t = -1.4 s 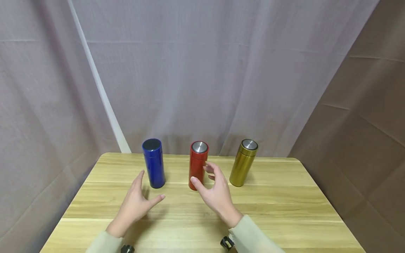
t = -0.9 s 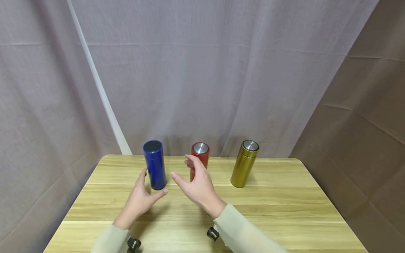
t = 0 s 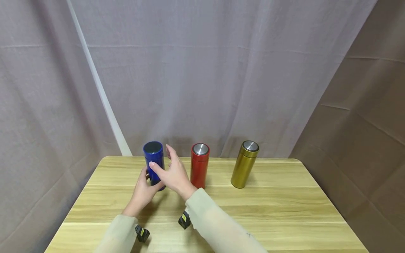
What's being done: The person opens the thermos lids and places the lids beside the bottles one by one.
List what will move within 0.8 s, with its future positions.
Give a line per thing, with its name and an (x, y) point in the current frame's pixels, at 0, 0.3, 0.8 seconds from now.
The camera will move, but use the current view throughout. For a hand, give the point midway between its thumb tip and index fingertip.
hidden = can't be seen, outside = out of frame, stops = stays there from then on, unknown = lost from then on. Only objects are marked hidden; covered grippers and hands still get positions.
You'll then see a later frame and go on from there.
blue thermos lid: (153, 150) (153, 150) (158, 157)

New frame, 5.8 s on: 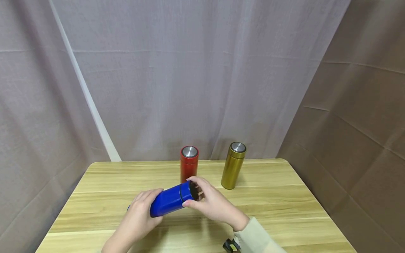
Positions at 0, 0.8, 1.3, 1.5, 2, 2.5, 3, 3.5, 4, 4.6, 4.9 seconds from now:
blue thermos bottle: (158, 205) (155, 200) (156, 202) (156, 203) (155, 201) (156, 202) (157, 204) (155, 203) (155, 205) (155, 204) (158, 196)
blue thermos lid: (189, 192) (190, 191) (189, 193) (189, 194) (189, 193) (189, 195) (190, 196) (192, 200) (193, 203) (194, 199) (196, 197)
right hand: (192, 190) (194, 187) (191, 192) (192, 190) (193, 190) (193, 193) (192, 192) (195, 192) (194, 201) (197, 197) (198, 195)

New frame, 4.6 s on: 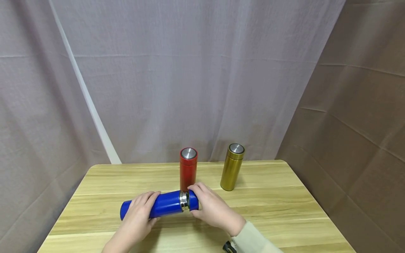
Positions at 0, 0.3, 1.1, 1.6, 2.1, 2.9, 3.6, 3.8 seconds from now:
blue thermos bottle: (154, 206) (157, 198) (148, 189) (147, 182) (144, 180) stops
blue thermos lid: (193, 200) (195, 199) (185, 205) (171, 216) (168, 221) stops
left hand: (167, 203) (164, 198) (158, 183) (155, 179) (154, 177) (152, 178) (161, 185) (174, 183)
right hand: (196, 199) (197, 196) (188, 202) (176, 215) (174, 221) (178, 211) (206, 180) (207, 173)

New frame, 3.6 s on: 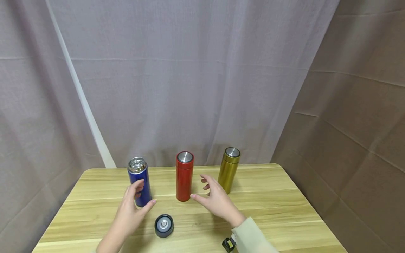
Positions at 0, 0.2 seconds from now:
left hand: (157, 189) (171, 187)

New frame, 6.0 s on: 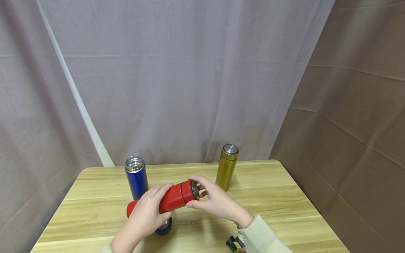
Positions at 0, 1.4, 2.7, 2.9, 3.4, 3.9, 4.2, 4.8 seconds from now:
red thermos bottle: (158, 202) (160, 203) (157, 204) (157, 204) (156, 202) (157, 205) (160, 200) (172, 182)
red thermos lid with silver top: (190, 190) (192, 190) (194, 199) (193, 198) (194, 202) (197, 201) (200, 195) (199, 201)
left hand: (180, 197) (183, 198) (181, 200) (181, 200) (182, 201) (179, 202) (177, 195) (182, 174)
right hand: (194, 190) (196, 185) (196, 196) (195, 195) (194, 196) (197, 198) (201, 193) (201, 198)

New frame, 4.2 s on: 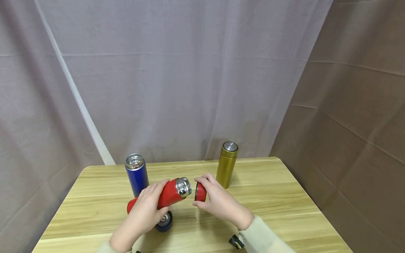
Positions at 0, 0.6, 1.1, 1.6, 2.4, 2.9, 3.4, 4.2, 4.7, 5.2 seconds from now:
red thermos bottle: (160, 197) (172, 180) (173, 176) (174, 175) stops
red thermos lid with silver top: (200, 192) (199, 198) (195, 204) (191, 208) (190, 209) (190, 209) (192, 210) (192, 210) hidden hidden
left hand: (177, 192) (182, 172) (182, 168) (183, 168) (183, 167) (183, 166) (181, 165) (207, 169) (226, 166) (231, 168)
right hand: (201, 190) (201, 195) (198, 201) (195, 205) (196, 209) (196, 210) (207, 197) (243, 170) (244, 156) (240, 153)

